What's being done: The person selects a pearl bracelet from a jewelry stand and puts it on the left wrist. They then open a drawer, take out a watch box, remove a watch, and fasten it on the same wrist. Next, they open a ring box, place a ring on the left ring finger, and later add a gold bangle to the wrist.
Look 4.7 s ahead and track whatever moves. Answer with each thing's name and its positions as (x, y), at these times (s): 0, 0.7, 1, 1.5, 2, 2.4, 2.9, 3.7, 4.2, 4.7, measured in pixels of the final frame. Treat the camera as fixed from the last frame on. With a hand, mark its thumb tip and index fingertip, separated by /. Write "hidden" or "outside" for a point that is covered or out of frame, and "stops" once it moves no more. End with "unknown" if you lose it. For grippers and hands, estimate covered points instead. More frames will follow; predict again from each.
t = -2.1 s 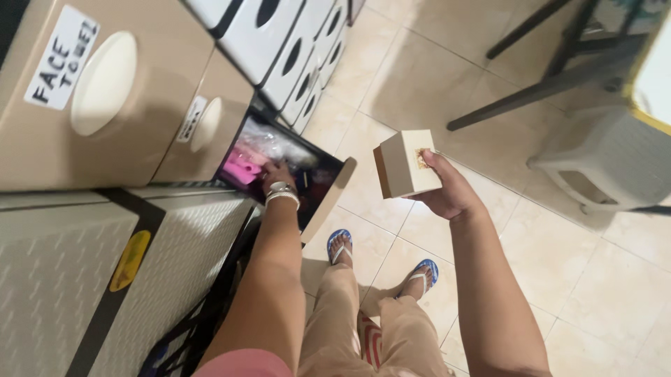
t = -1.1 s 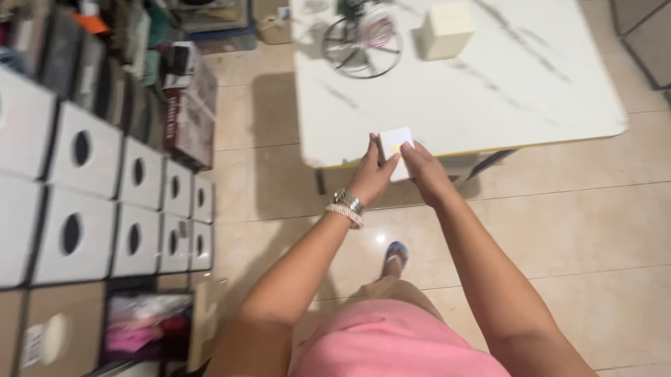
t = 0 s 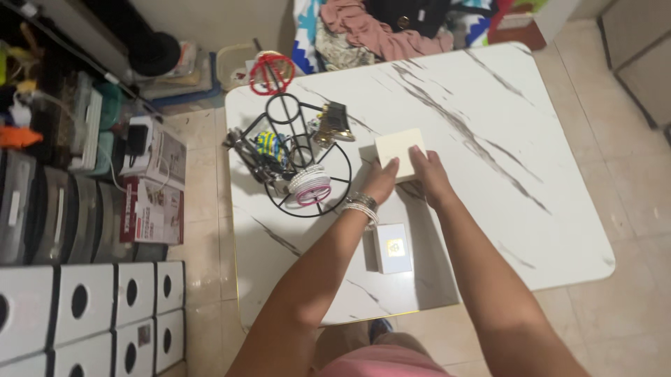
large plain cream watch box: (401, 154) outside outside outside hidden hidden outside outside outside outside
tan drawer labeled FACE TOWEL: outside outside outside outside (14, 363) outside outside outside outside outside
left hand: (398, 159)/(389, 156) (223, 363)/(175, 319) outside outside outside outside outside outside outside outside
right hand: (415, 149)/(418, 152) (243, 356)/(244, 290) outside outside outside outside outside outside outside outside

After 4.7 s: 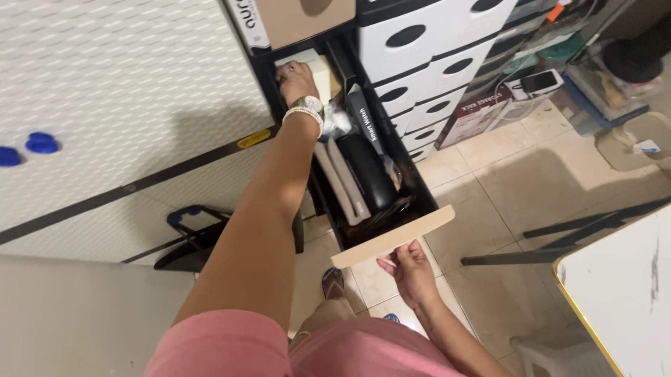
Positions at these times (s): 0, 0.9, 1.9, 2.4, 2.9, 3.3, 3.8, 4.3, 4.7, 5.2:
tan drawer labeled FACE TOWEL: (362, 168) (342, 112) (310, 72) stops
tan drawer with pink and red items: (312, 218) (312, 218) (312, 218) (336, 171) (335, 154) (332, 146) (334, 148) (332, 149) (318, 144) (318, 144)
left hand: (304, 78)/(292, 65) (354, 135)/(342, 135) (353, 176)/(345, 177) (345, 217)/(357, 200) (333, 194)/(345, 174) (325, 172)/(336, 149) (325, 164)/(322, 150) (344, 181)/(343, 167) (523, 252)/(550, 245) outside
right hand: (402, 243)/(396, 241) (369, 172)/(362, 169) (373, 121)/(371, 130) (393, 220)/(389, 223) (381, 224)/(378, 225) (385, 232)/(382, 232) (402, 248)/(398, 249) (414, 230)/(409, 231) (551, 259)/(543, 255) outside

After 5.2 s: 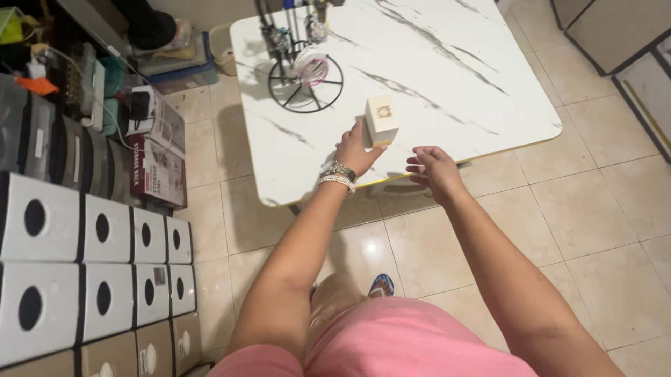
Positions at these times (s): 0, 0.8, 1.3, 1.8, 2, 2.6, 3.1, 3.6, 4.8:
cream box lid with gold logo: (382, 114) (390, 45) (384, 29) outside (421, 16) (429, 7) stops
gold jewelry box base with white cushion: (383, 138) (383, 49) (379, 41) (385, 17) (383, 6) outside stops
left hand: (385, 149)/(358, 117) (378, 95)/(366, 53) (385, 83)/(377, 54) (381, 78)/(375, 55) (382, 77)/(370, 39) (384, 49)/(382, 50) (385, 54)/(384, 56) (382, 55)/(382, 57) (377, 50)/(375, 51)
right hand: (418, 152)/(414, 153) (390, 81)/(402, 50) (397, 66)/(389, 37) (421, 23)/outside (424, 47)/(436, 19) (397, 54)/(400, 49) (400, 52)/(402, 49) (401, 52)/(404, 50) (402, 46)/(408, 47)

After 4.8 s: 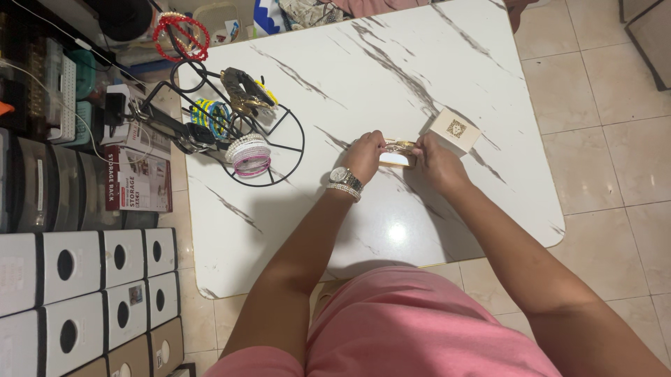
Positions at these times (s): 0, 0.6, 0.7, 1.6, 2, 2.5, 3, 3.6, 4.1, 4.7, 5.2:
cream box lid with gold logo: (454, 132) (454, 132) (454, 132) (454, 132) (444, 123) (426, 118) (398, 135) (397, 137) (402, 149) stops
gold bangle: (398, 148) (400, 158) (398, 170) (388, 190) (386, 193) (387, 194) (387, 194) (387, 194) (396, 204) (433, 170) (441, 171)
left hand: (384, 147)/(380, 147) (386, 158)/(384, 153) (386, 166)/(388, 161) (385, 181)/(381, 180) (382, 183)/(376, 181) (379, 169)/(367, 131) (388, 158)/(379, 127) (383, 159)/(372, 126) (389, 189)/(382, 184) (415, 145)/(407, 136) (408, 147)/(424, 121)
right hand: (414, 148)/(422, 146) (422, 149)/(423, 154) (417, 158)/(418, 162) (397, 189)/(406, 189) (440, 144)/(455, 116) (437, 140)/(441, 108) (409, 157)/(413, 120) (409, 158)/(407, 120) (412, 157)/(416, 119) (451, 162)/(447, 143) (475, 142)/(468, 130)

